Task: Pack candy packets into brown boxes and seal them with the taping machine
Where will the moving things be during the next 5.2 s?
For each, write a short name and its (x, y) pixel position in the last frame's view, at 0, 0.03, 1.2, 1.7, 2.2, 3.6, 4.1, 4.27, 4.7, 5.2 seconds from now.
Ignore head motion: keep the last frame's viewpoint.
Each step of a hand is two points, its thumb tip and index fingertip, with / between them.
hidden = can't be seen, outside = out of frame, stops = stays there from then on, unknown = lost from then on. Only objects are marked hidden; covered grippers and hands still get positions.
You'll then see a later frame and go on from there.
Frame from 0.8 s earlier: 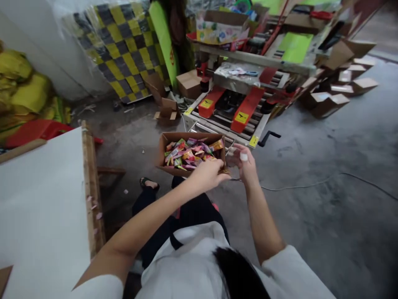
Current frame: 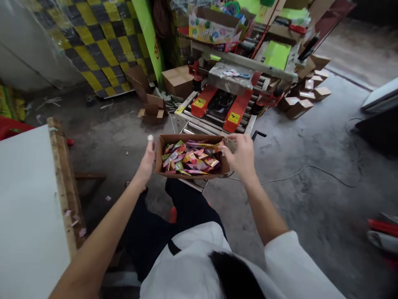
brown cardboard candy box: (192, 157) (192, 154) (200, 151) (200, 154) (200, 152) (200, 145) hidden hidden hidden hidden
left hand: (153, 146)/(156, 133) (153, 148)/(153, 131) (204, 155)/(194, 139) (187, 125)/(191, 130) unknown
right hand: (219, 144)/(223, 141) (221, 145)/(226, 142) (204, 148)/(202, 136) (192, 153)/(193, 154) (193, 152)/(189, 151) (188, 174)/(195, 145) unknown

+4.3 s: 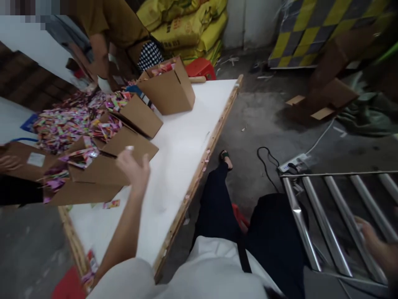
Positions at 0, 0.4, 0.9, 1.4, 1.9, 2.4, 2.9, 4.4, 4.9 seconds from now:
brown cardboard candy box: (75, 189) (75, 189) (75, 189) (75, 189) (75, 189) (75, 189) (68, 191) hidden (368, 255)
brown cardboard candy box: (99, 168) (102, 169) (128, 186) (135, 190) (135, 190) (135, 190) (135, 190) (135, 190) hidden
brown cardboard candy box: (124, 143) (124, 143) (159, 147) (162, 148) (162, 148) (162, 148) (162, 148) (162, 148) hidden
brown cardboard candy box: (137, 115) (137, 115) (137, 115) (131, 106) (157, 106) (189, 113) (189, 111) (189, 111) hidden
left hand: (149, 153)/(133, 147) (119, 148)/(112, 156) (162, 179)/(162, 172) (141, 103)/(129, 108) (166, 95)/(158, 96) (174, 100)/(171, 92) (77, 188)/(64, 188) unknown

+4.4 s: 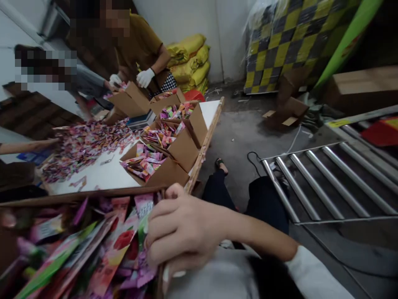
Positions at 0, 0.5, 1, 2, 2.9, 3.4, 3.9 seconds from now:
brown cardboard candy box: (81, 245) (310, 177) (354, 170) (330, 171) (342, 171) (348, 176) (341, 177)
right hand: (153, 289)/(153, 262) outside outside (377, 196)/(369, 172) outside (384, 158)/outside outside

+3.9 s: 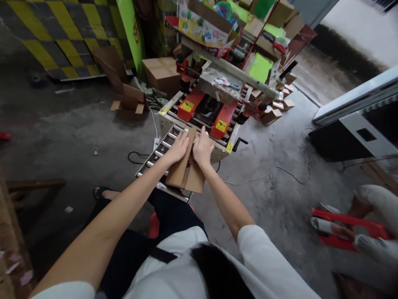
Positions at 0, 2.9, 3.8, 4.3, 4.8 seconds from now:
brown cardboard candy box: hidden (191, 176) (185, 163) (187, 161) (192, 168)
right hand: (198, 139)/(202, 127) (210, 159)/(203, 147) (198, 142)/(200, 147) (188, 155)/(189, 143) (195, 150)/(196, 140)

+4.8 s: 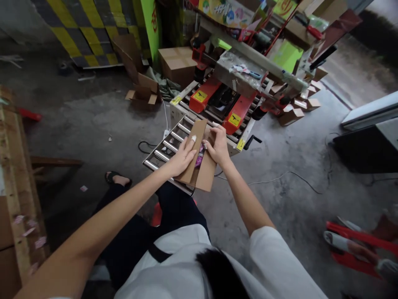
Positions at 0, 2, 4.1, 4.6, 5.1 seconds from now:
brown cardboard candy box: hidden hidden hidden outside (191, 151)
right hand: (204, 139)/(206, 128) (209, 136)/(203, 127) outside (70, 293)/(76, 256) (220, 140)/(222, 120)

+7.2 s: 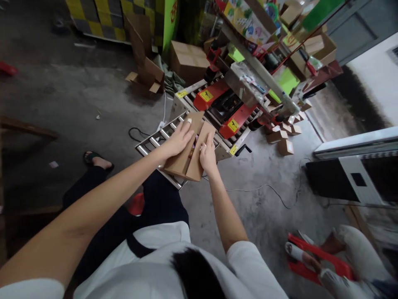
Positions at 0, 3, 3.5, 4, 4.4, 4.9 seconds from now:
brown cardboard candy box: hidden (195, 150) (194, 150) (195, 150) (199, 151) (203, 151)
right hand: (203, 145)/(210, 133) (221, 133)/(220, 120) (209, 143)/(206, 143) (207, 119)/(205, 121) (200, 172)/(218, 151) (206, 174)/(224, 161)

